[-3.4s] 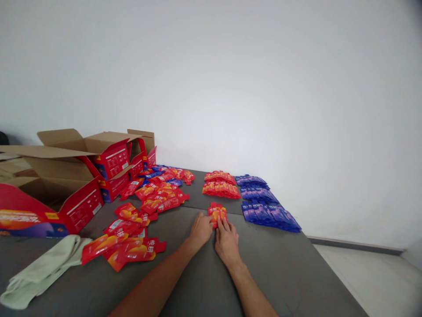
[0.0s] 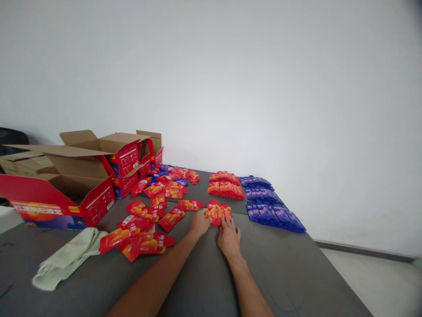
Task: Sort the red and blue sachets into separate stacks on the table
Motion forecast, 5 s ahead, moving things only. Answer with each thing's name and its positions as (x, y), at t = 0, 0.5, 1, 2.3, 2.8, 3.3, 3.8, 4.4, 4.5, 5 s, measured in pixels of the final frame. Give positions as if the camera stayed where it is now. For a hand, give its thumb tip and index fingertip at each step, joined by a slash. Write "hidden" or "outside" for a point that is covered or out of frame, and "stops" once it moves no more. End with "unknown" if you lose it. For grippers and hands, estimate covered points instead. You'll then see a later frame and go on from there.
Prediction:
red sachet: (189, 205) (189, 205) (189, 205) (194, 227) (199, 221) (197, 239) (201, 245) (199, 242) (198, 239) (202, 217)
left hand: (211, 219)/(210, 211) (216, 225)/(218, 215) (222, 224)/(225, 216) (199, 231)/(202, 225) (200, 220)/(202, 220) (203, 218)/(198, 225) (205, 218)/(199, 227) (202, 218)/(201, 225) (201, 215)/(200, 223) (203, 227)/(199, 220)
right hand: (224, 229)/(222, 217) (227, 225)/(224, 218) (233, 229)/(229, 217) (214, 230)/(208, 222) (206, 226)/(207, 218) (207, 225)/(205, 228) (207, 226)/(206, 230) (207, 225)/(207, 234) (205, 226)/(207, 236) (219, 223)/(217, 219)

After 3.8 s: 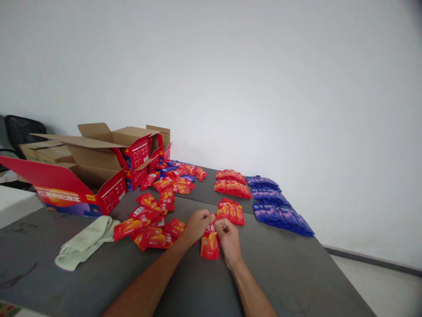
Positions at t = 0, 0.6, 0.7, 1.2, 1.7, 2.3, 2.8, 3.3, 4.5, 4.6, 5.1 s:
red sachet: (210, 240) (208, 237) (207, 235) (211, 214) (218, 208) (220, 209) (218, 209) (218, 209) hidden hidden hidden
red sachet: (176, 228) (176, 228) (176, 228) (176, 228) (176, 228) (176, 228) (176, 228) (191, 231) (204, 227) (204, 223) (210, 216)
left hand: (214, 215)/(208, 224) (211, 214)/(209, 222) (210, 212)/(208, 220) (211, 223)/(207, 216) (216, 213)/(218, 209) (217, 215)/(218, 211) (205, 223)/(211, 220) (193, 229)/(200, 226) (205, 208)/(201, 219) (203, 207)/(202, 216) (207, 228)/(205, 222)
right hand: (217, 223)/(215, 227) (216, 222)/(215, 230) (215, 223)/(215, 233) (227, 220)/(225, 217) (228, 226)/(228, 214) (228, 226)/(229, 214) (225, 223)/(222, 216) (199, 239)/(199, 231) (211, 223)/(211, 233) (208, 225)/(209, 234) (211, 224)/(211, 225)

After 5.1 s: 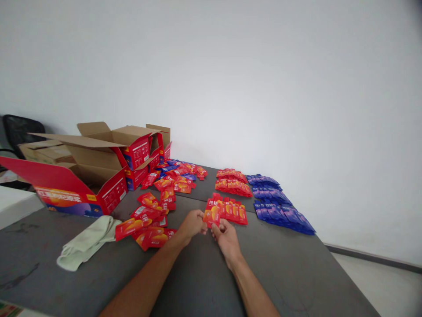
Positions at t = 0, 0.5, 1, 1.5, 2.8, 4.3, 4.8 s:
red sachet: (212, 215) (208, 207) (215, 207) (217, 206) (212, 210) hidden hidden
red sachet: (158, 238) (158, 238) (158, 238) (158, 238) (175, 235) (203, 206) (209, 206)
left hand: (209, 227)/(207, 221) (206, 213)/(202, 203) (209, 212)/(212, 208) (219, 217)/(221, 211) (172, 232)/(182, 224) (201, 213)/(198, 208) (203, 210)/(207, 207)
right hand: (213, 223)/(213, 224) (231, 221)/(231, 210) (231, 223)/(231, 212) (231, 223)/(232, 213) (185, 239)/(187, 225) (213, 217)/(213, 214) (216, 224)/(216, 213)

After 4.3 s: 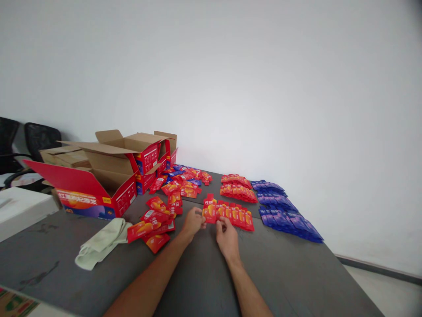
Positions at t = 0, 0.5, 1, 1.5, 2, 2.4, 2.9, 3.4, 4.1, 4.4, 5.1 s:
red sachet: (140, 230) (140, 230) (140, 230) (140, 230) (180, 228) (192, 222) (195, 229) (200, 231) (209, 219) (206, 218) (240, 213)
left hand: (207, 218)/(204, 213) (209, 214)/(213, 212) (206, 218)/(208, 213) (175, 228)/(171, 214) (197, 223)/(197, 222) (199, 218)/(198, 220) (201, 205)/(200, 212) (200, 205)/(198, 214) (208, 210)/(203, 207) (206, 211)/(205, 207) (240, 226)/(242, 214)
right hand: (220, 222)/(219, 219) (222, 229)/(222, 218) (220, 228)/(221, 217) (207, 232)/(205, 220) (208, 231)/(205, 221) (207, 230)/(205, 220) (205, 224)/(202, 222) (205, 227)/(205, 238) (210, 229)/(207, 224) (209, 232)/(212, 216) unknown

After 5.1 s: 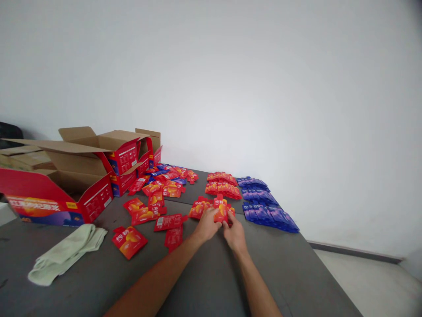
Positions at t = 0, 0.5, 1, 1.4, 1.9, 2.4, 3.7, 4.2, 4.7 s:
red sachet: (220, 210) (229, 212) (229, 213) (227, 215) (227, 215) (227, 215) (227, 215) (227, 215) hidden
red sachet: (169, 223) (169, 223) (169, 223) (169, 223) (169, 221) (190, 226) (192, 224) (207, 214) (218, 210)
left hand: (220, 222)/(223, 210) (228, 221)/(229, 213) (227, 224)/(227, 214) (197, 224)/(201, 211) (182, 215)/(184, 216) (192, 208)/(192, 214) (186, 202)/(189, 210) (203, 223)/(199, 214) unknown

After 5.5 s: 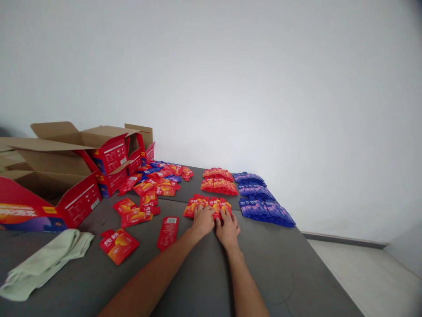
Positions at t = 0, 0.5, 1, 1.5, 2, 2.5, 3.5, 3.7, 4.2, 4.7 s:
red sachet: (168, 232) (168, 232) (169, 239) (179, 239) (189, 242) (190, 225) (193, 226) (191, 232) (198, 228) (206, 206)
left hand: (212, 217)/(216, 213) (198, 223)/(206, 214) (178, 227)/(175, 220) (182, 220)/(185, 220) (187, 218)/(187, 222) (181, 220)/(182, 219) (191, 225)/(188, 223) (191, 220)/(188, 225) (193, 234)/(192, 235) (199, 210)/(200, 202)
right hand: (219, 220)/(221, 210) (215, 221)/(217, 210) (191, 230)/(186, 222) (189, 226)/(189, 218) (192, 224)/(193, 233) (200, 221)/(201, 227) (202, 218)/(199, 224) (198, 220)/(197, 228) (206, 217)/(202, 224) (217, 219)/(217, 208)

